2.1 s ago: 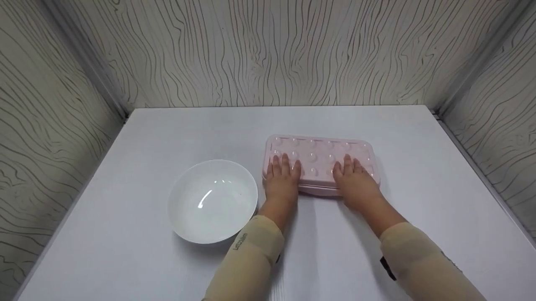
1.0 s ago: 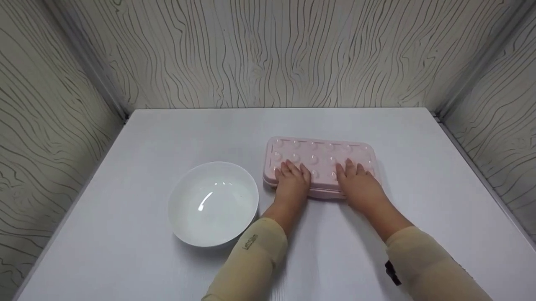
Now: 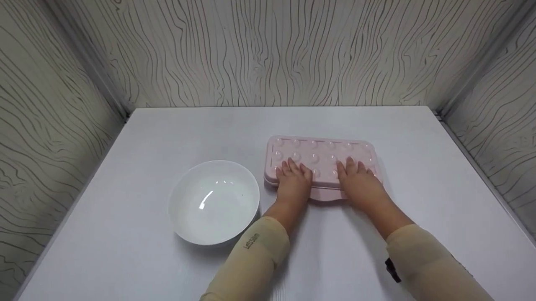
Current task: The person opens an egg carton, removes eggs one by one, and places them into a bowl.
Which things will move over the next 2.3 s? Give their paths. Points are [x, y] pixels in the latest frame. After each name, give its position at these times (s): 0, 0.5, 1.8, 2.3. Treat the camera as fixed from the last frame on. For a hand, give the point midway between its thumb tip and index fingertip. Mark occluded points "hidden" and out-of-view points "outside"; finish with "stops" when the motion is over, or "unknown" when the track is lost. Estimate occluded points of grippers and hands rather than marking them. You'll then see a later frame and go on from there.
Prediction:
left hand: [308, 177] [307, 179] [290, 170] [274, 142]
right hand: [350, 182] [351, 185] [372, 167] [389, 139]

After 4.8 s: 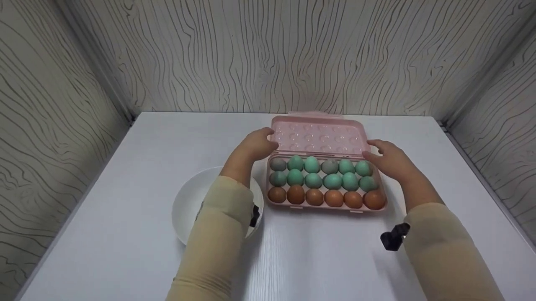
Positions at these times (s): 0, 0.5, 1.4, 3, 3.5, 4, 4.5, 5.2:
mint green egg: [364, 168] [364, 168] [364, 168] hidden [361, 153] [354, 144] [327, 145] [300, 149]
left hand: [282, 144] [272, 138] [272, 144] [283, 147] [280, 146] [280, 148] [292, 151] [309, 154]

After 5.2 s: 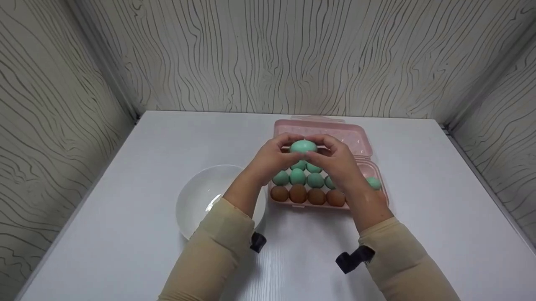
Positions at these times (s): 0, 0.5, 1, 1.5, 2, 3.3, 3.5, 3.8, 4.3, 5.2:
mint green egg: [303, 148] [300, 148] [279, 146] [253, 164] [240, 185] [231, 202] [231, 201] stops
left hand: [312, 154] [310, 154] [288, 152] [264, 171] [249, 194] [238, 204] [240, 200] [241, 193] [244, 185] [267, 171]
right hand: [311, 153] [310, 152] [319, 150] [330, 151] [336, 153] [334, 157] [334, 157] [334, 157] [339, 156] [349, 168]

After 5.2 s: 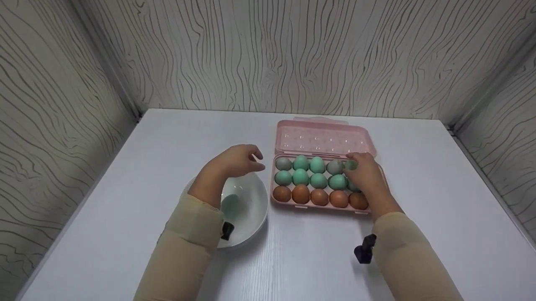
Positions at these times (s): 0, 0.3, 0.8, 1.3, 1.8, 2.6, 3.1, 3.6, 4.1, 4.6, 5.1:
mint green egg: [351, 166] [348, 166] [347, 166] [348, 166] [351, 161] [332, 143] [315, 143] [302, 147] [294, 148] [288, 147] [271, 146]
left hand: [270, 171] [274, 172] [277, 172] [278, 173] [278, 171] [283, 161] [290, 152] [302, 152] [307, 156] [301, 156] [284, 154]
right hand: [352, 168] [353, 170] [353, 170] [355, 171] [359, 163] [343, 146] [326, 145] [311, 149] [305, 152] [306, 150] [320, 149]

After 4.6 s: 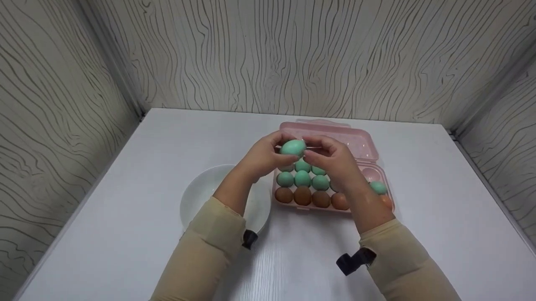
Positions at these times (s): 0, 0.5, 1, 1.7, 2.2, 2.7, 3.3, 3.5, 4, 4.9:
mint green egg: [293, 149] [276, 147] [255, 159] [243, 176] [243, 185] [242, 193] [239, 198] [238, 199] [234, 201] [232, 199]
left hand: [305, 157] [287, 156] [267, 168] [253, 186] [252, 194] [247, 201] [243, 206] [241, 204] [245, 198] [258, 160]
right hand: [309, 152] [323, 151] [334, 149] [338, 151] [338, 152] [339, 154] [339, 154] [339, 155] [340, 155] [348, 154]

